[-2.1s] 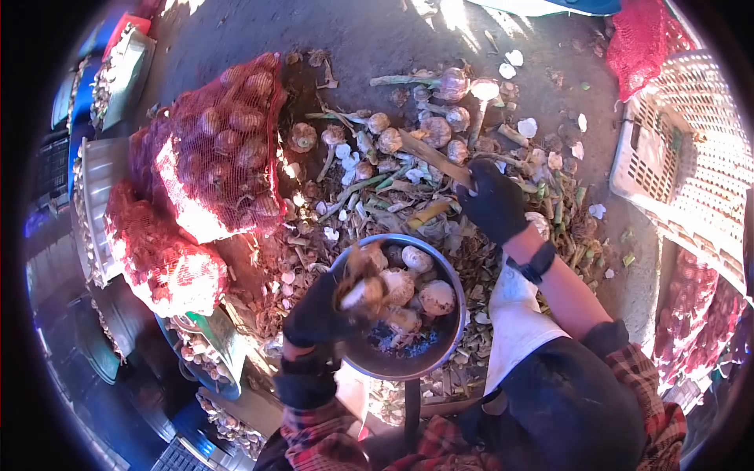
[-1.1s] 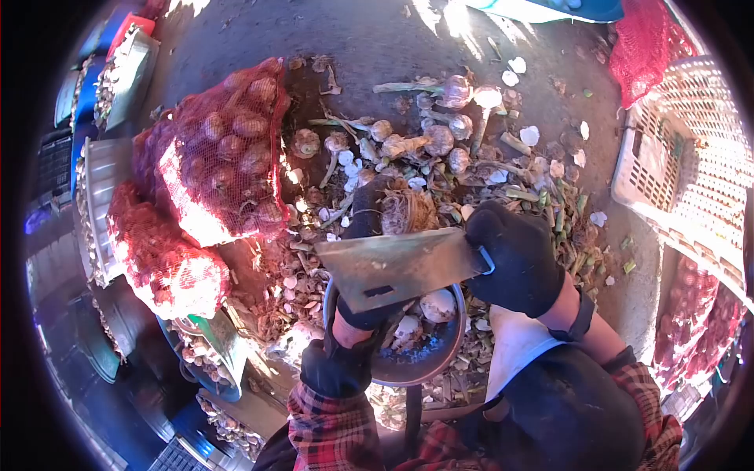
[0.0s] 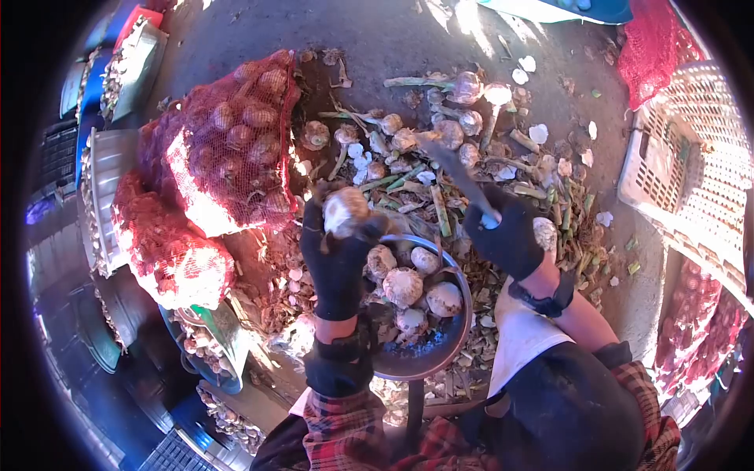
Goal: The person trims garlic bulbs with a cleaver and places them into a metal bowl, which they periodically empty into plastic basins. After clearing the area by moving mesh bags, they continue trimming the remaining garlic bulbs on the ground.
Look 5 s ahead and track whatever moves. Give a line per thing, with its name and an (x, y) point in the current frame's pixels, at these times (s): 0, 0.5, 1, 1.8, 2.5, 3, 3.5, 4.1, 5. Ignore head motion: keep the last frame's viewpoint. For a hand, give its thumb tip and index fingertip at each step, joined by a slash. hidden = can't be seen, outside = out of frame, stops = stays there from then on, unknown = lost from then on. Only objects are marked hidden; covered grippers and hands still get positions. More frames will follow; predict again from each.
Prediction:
steel cleaver: (457, 174) (462, 180) (404, 253) (509, 167) (432, 226) (473, 178) (489, 165) (457, 137) (423, 237)
garlic bulb: (345, 212) (389, 218) (405, 229) hidden hidden hidden hidden hidden hidden
garlic bulb: (449, 133) (449, 133) (449, 133) (448, 121) (439, 187) (439, 198) (416, 198) hidden hidden
garlic bulb: (469, 154) (469, 154) (469, 154) (469, 154) (469, 154) (469, 154) (468, 158) (468, 163) (430, 200)
left hand: (382, 219)/(350, 191) (390, 236)/(393, 200) (437, 262)/(421, 230) (454, 142)/(446, 115) (446, 248)/(435, 203) (472, 228)/(440, 176) (414, 200)/(418, 174) (431, 260)/(420, 228) (444, 249)/(422, 196)
right hand: (470, 209)/(478, 208) (471, 215)/(475, 215) (454, 254)/(456, 227) (515, 200)/(521, 203) (486, 235)/(495, 210) (506, 201)/(516, 194) (480, 195)/(488, 198) (476, 166)/(490, 161) (474, 238)/(483, 215)

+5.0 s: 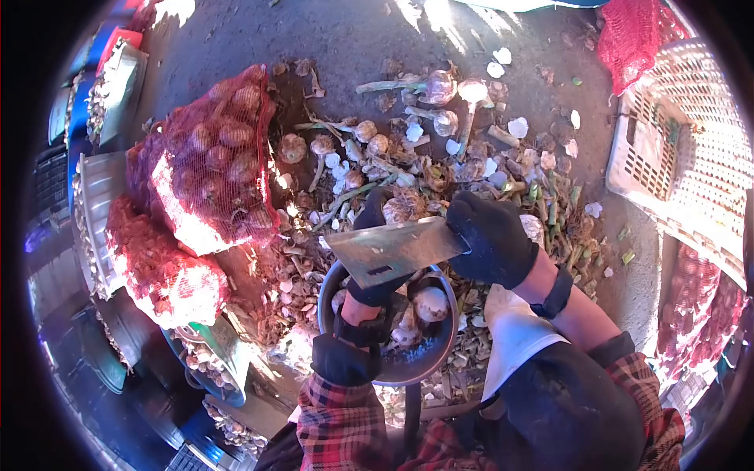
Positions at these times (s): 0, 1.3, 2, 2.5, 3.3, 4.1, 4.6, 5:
steel cleaver: (395, 250) (418, 183) (426, 123) (400, 236) (446, 166) (446, 108) (468, 110) (453, 163)
garlic bulb: (403, 210) (355, 225) hidden hidden hidden hidden hidden hidden
garlic bulb: (445, 122) (445, 122) (442, 128) (395, 216) (390, 240) (345, 300) hidden hidden
garlic bulb: (472, 89) (472, 89) (472, 89) (472, 89) (472, 89) (472, 89) (473, 92) (423, 154)
left hand: (420, 258)/(392, 207) (368, 221)/(361, 201) (415, 244)/(390, 204) (411, 247)/(395, 218) (421, 251)/(389, 207) (370, 321)/(359, 279) (426, 200)/(425, 192) (406, 175)/(422, 171)
right hand: (448, 246)/(455, 223) (430, 217)/(439, 218) (439, 130)/(453, 130) (442, 242)/(455, 225) (474, 188)/(481, 180) (460, 136)/(475, 133) (457, 128)/(475, 127) (451, 203)/(462, 193)

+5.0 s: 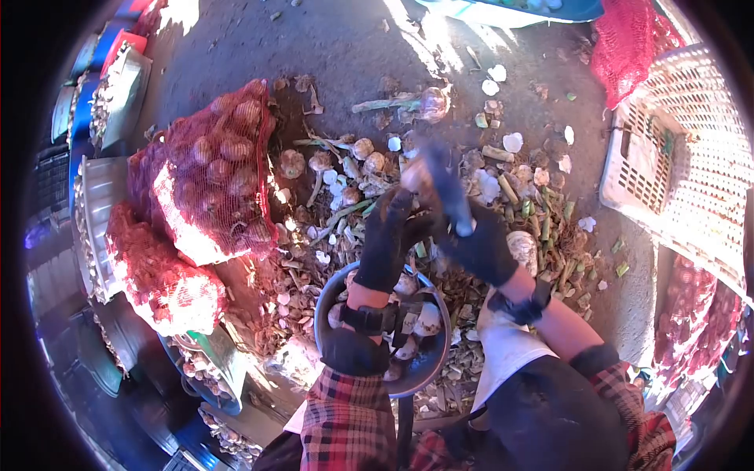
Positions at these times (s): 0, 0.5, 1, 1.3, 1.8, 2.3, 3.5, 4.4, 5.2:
steel cleaver: (445, 183) (387, 255) (438, 207) (417, 218) (426, 200) (439, 150) (362, 275) (405, 219) (392, 242)
garlic bulb: (416, 175) (393, 222) (387, 262) (392, 268) (351, 248) (356, 306) hidden hidden hidden
large purple garlic bulb: (432, 104) (432, 104) (432, 104) (432, 104) (432, 104) (432, 104) (383, 229) (378, 257) (368, 341)
left hand: (400, 195)/(416, 190) (410, 262)/(405, 239) (426, 291)/(403, 236) (428, 286)/(405, 245) (366, 247)/(367, 244) (379, 331)/(374, 296) (350, 279)/(355, 244) (401, 276)/(379, 235) (331, 319)/(344, 297)
right hand: (443, 222)/(454, 211) (439, 259)/(447, 237) (465, 228)/(475, 218) (452, 240)/(455, 221) (428, 231)/(437, 228) (435, 165)/(451, 157) (421, 269)/(427, 247) (441, 236)/(444, 219) (416, 261)/(424, 256)

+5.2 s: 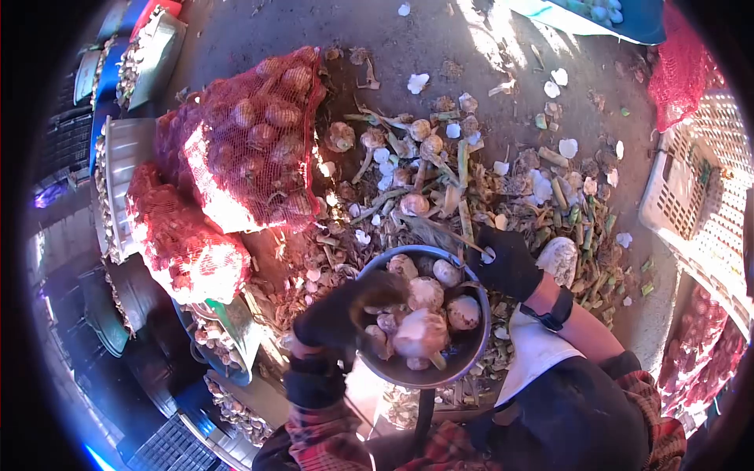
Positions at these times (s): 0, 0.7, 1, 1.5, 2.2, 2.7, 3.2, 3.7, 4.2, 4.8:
steel cleaver: (448, 232) (462, 207) (418, 211) (443, 237) (444, 247) (455, 195) (454, 221) (458, 205) (428, 234) (468, 186)
garlic bulb: (339, 137) (355, 144) (419, 176) (439, 203) (444, 218) (386, 209) (412, 326) hidden hidden hidden
garlic bulb: (372, 139) (372, 139) (372, 139) (372, 139) (372, 139) (372, 139) (372, 139) (379, 155) (428, 202) (368, 209)
left hand: (385, 308)/(398, 284) (366, 153)/(343, 136) (432, 233)/(431, 194) (449, 248)/(446, 206) (464, 263)/(458, 211) (400, 221)/(391, 195) (384, 257)/(378, 232) (390, 166)/(372, 145) (431, 239)/(413, 200) (384, 204)/(371, 193)
right hand: (471, 255)/(479, 250) (480, 234)/(490, 229) (473, 227)/(485, 207) (484, 237)/(495, 211) (489, 247)/(494, 228) (465, 225)/(472, 222) (470, 245)/(475, 241) (480, 229)/(486, 224) (471, 241)/(484, 218) (483, 218)/(491, 218)

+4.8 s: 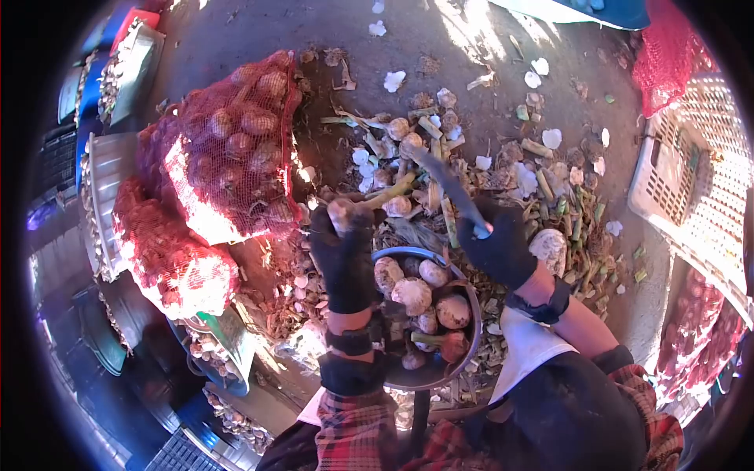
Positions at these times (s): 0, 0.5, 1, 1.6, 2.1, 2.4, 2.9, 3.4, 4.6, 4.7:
steel cleaver: (448, 185) (416, 282) (435, 201) (403, 152) (459, 163) (473, 174) (473, 164) (402, 240) (457, 203) (465, 222)
garlic bulb: (345, 215) (395, 306) hidden hidden hidden hidden hidden hidden hidden hidden
garlic bulb: (397, 206) (397, 206) (394, 205) (396, 308) hidden hidden hidden hidden hidden hidden
garlic bulb: (398, 128) (398, 128) (398, 128) (398, 128) (398, 128) (398, 125) (364, 163) (407, 210) (401, 228) (413, 263)
left hand: (361, 210)/(348, 198) (415, 294)/(402, 268) (396, 248)/(399, 218) (402, 327)/(405, 307) (396, 227)/(383, 199) (414, 132)/(389, 128) (388, 149)/(367, 148) (399, 238)/(390, 204) (407, 237)/(402, 220) (431, 278)/(434, 257)
right hand: (466, 217)/(473, 216) (447, 284)/(450, 258) (453, 226)/(462, 218) (431, 181)/(443, 167) (463, 181)/(476, 171) (477, 197)/(487, 191) (481, 200)/(490, 196) (458, 249)/(464, 225) (459, 219)/(470, 215) (468, 236)/(473, 231)

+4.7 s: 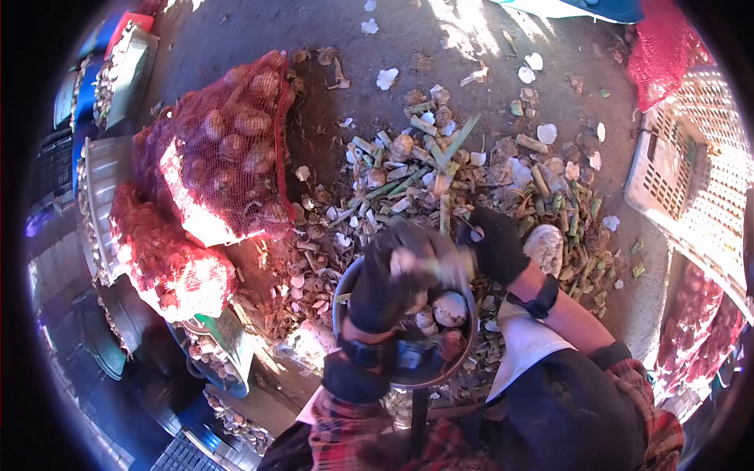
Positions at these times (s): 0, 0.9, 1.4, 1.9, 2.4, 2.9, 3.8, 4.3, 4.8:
steel cleaver: (459, 219) (450, 190) (415, 239) (488, 176) (440, 207) (458, 223) hidden hidden hidden
garlic bulb: (402, 147) (404, 160) (417, 200) (358, 207) (401, 272) hidden hidden hidden hidden
left hand: (425, 276)/(428, 255) (407, 176)/(390, 140) (421, 250)/(417, 226) (387, 208)/(362, 187) (404, 286)/(418, 255) (380, 185)/(373, 164) outside outside (341, 396)/(332, 384)
right hand: (463, 233)/(468, 228) (476, 213)/(488, 205) (474, 237)/(477, 215) (494, 194)/(503, 192) (462, 238)/(471, 231) (466, 239)/(471, 235) outside outside (338, 281)/(362, 246)

